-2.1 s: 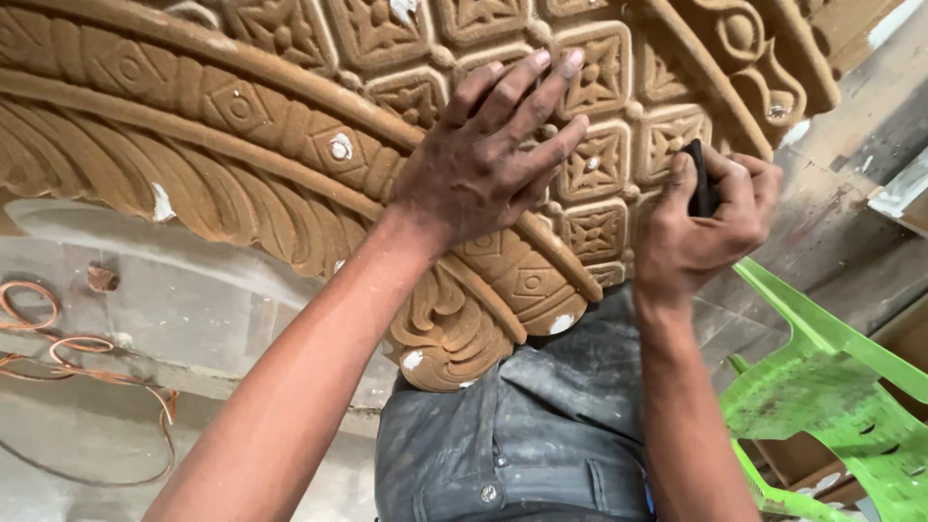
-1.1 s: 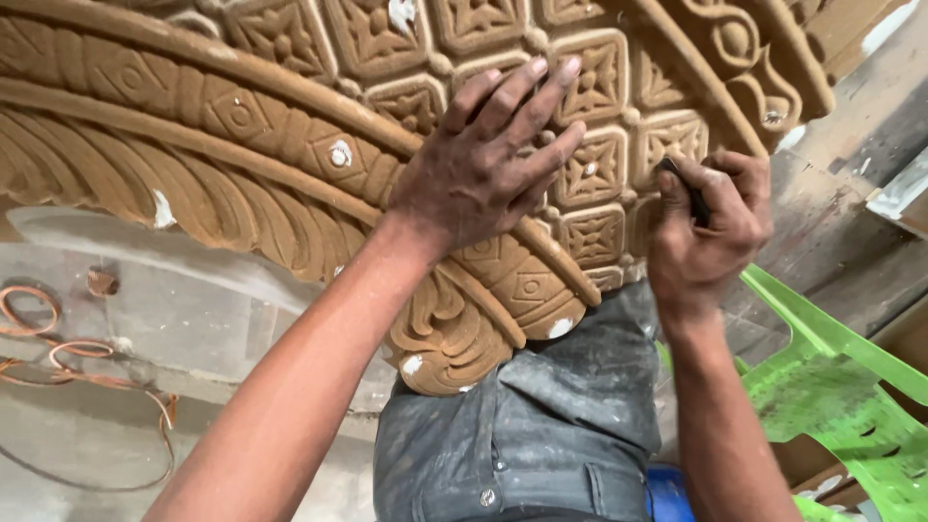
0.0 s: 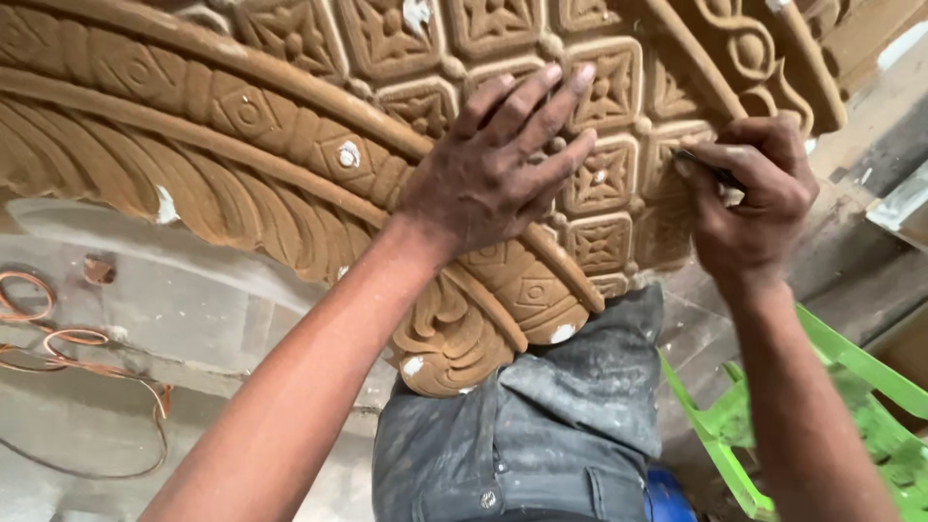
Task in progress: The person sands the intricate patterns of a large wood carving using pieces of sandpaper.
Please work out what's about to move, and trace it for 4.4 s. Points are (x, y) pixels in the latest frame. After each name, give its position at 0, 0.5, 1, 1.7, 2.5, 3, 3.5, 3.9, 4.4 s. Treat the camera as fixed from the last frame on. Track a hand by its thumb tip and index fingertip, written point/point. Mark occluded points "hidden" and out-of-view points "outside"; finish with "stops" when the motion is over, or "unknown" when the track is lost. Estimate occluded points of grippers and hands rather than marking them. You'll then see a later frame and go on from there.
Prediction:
small folded black sandpaper: (705, 167) (680, 156) (684, 165) (715, 157) (679, 99) (681, 129) (743, 126) (713, 124) (718, 122)
left hand: (556, 171)/(578, 128) (559, 170)/(578, 130) (559, 172)/(574, 133) (558, 157)/(568, 105) (549, 134)/(560, 74) stops
right hand: (690, 154)/(695, 148) (685, 153)/(690, 144) (691, 156)/(698, 149) (675, 144)/(688, 130) (664, 72)/(664, 76) (657, 72)/(666, 72) (699, 94)/(713, 86) (688, 91)/(698, 77) (687, 81)/(693, 82)

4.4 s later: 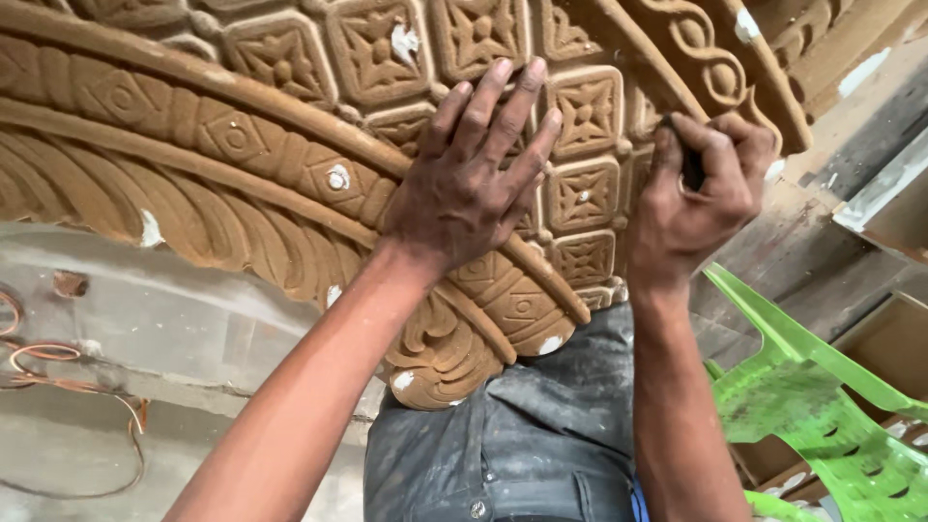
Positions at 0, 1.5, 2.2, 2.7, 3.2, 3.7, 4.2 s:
small folded black sandpaper: (690, 164) (685, 131) (627, 286) (631, 295) (629, 322) (623, 319) (617, 301)
left hand: (531, 173)/(544, 119) (530, 176)/(547, 125) (530, 175)/(540, 122) (532, 183)/(551, 129) (527, 291)/(535, 234) (522, 304)/(534, 255) (519, 294)/(535, 249)
right hand: (661, 127)/(667, 127) (663, 115)/(662, 117) (605, 266)/(615, 256) (607, 265)/(619, 258) (610, 288)/(619, 282) (617, 315)/(622, 306) (612, 306)/(598, 302)

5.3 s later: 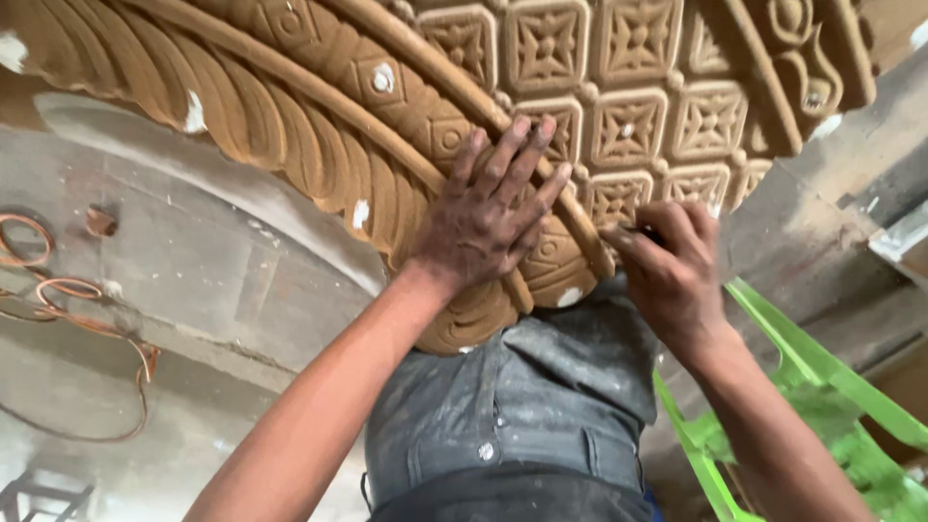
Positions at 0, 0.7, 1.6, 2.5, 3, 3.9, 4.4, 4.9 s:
small folded black sandpaper: (632, 233) (609, 243) (607, 224) (638, 205) (646, 203) (616, 209) (664, 214) (639, 218)
right hand: (615, 240)/(607, 234) (590, 222)/(598, 209) (596, 214)/(601, 204) (615, 191)/(627, 179) (618, 184)/(633, 181) (603, 192)/(617, 182) (638, 193)/(650, 182) (617, 200)/(630, 199)

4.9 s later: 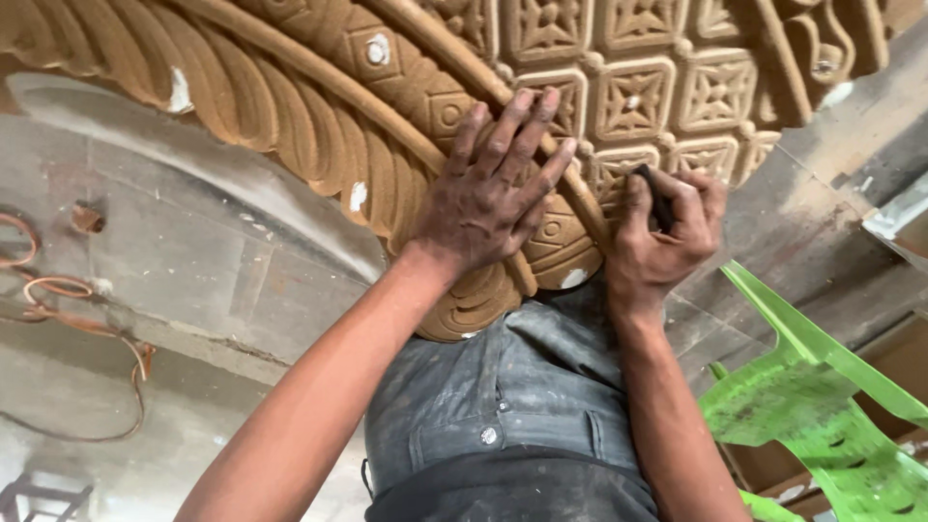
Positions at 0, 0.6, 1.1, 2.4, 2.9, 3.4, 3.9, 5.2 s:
small folded black sandpaper: (655, 197) (654, 207) (649, 212) (649, 227) (652, 220) (643, 201) (631, 207) (622, 188)
right hand: (633, 179)/(646, 178) (634, 190)/(647, 184) (636, 185)/(645, 182) (631, 201)/(640, 191) (631, 197)/(647, 184) (638, 195)/(645, 192) (619, 204)/(624, 200) (632, 185)/(641, 181)

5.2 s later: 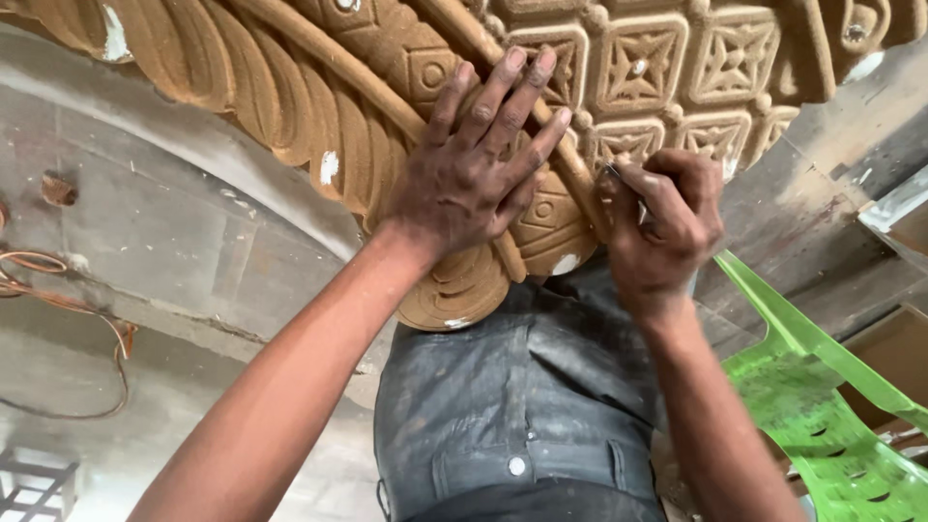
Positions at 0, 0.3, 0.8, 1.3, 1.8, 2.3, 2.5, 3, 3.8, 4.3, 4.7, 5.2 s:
small folded black sandpaper: (618, 175) (618, 178) (624, 157) (621, 166) (606, 148) (683, 127) (633, 158) (609, 161) (699, 192) (653, 203) (564, 191) (575, 201)
left hand: (532, 171)/(557, 116) (533, 167)/(559, 112) (530, 169)/(558, 115) (532, 167)/(558, 110) (529, 162)/(550, 106) (529, 163)/(553, 109) (526, 163)/(548, 107) (527, 163)/(541, 105) (526, 168)/(545, 109) (578, 225)/(577, 190) (602, 185)/(552, 140) (593, 196)/(571, 181)
right hand: (628, 172)/(638, 168) (635, 174)/(641, 166) (621, 162)/(626, 153) (621, 154)/(626, 149) (617, 147)/(626, 148) (663, 148)/(667, 145) (622, 159)/(631, 152) (621, 156)/(619, 144) (667, 182)/(680, 163) (628, 205)/(650, 171) (621, 268)/(610, 204) (648, 5)/outside

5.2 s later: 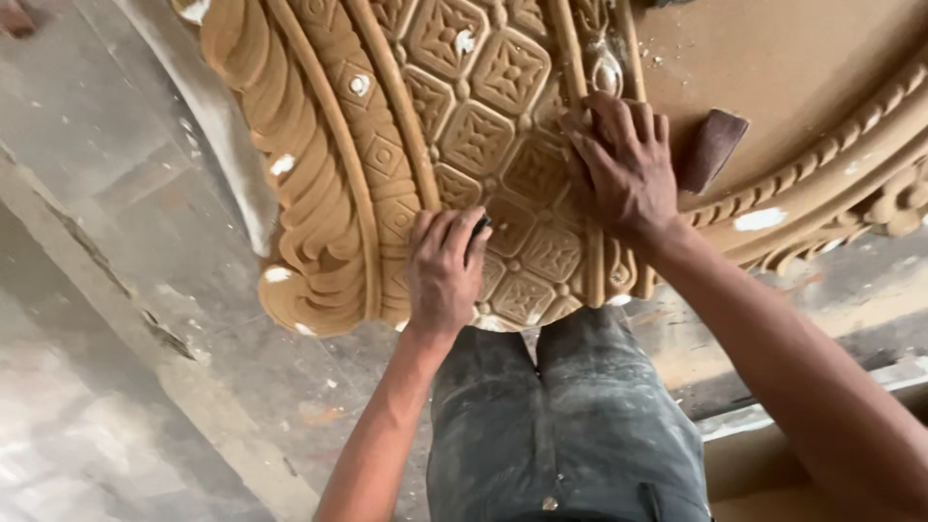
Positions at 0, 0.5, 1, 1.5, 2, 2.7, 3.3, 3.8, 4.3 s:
small folded black sandpaper: (478, 226) (481, 215) (476, 209) (470, 203) (455, 218) (460, 201) (469, 193) (485, 154) (475, 123)
left hand: (491, 231)/(483, 210) (488, 220)/(479, 204) (488, 205)/(486, 184) (491, 201)/(494, 182) (482, 216)/(479, 199) (494, 194)/(488, 178) (500, 191)/(496, 176) (506, 179)/(514, 164) (501, 164)/(502, 152)
right hand: (575, 142)/(576, 115) (562, 142)/(585, 81) (572, 129)/(585, 83) (583, 136)/(586, 78) (578, 133)/(583, 79) (581, 132)/(602, 78) (565, 128)/(595, 80) (579, 119)/(602, 68) (581, 139)/(585, 100)

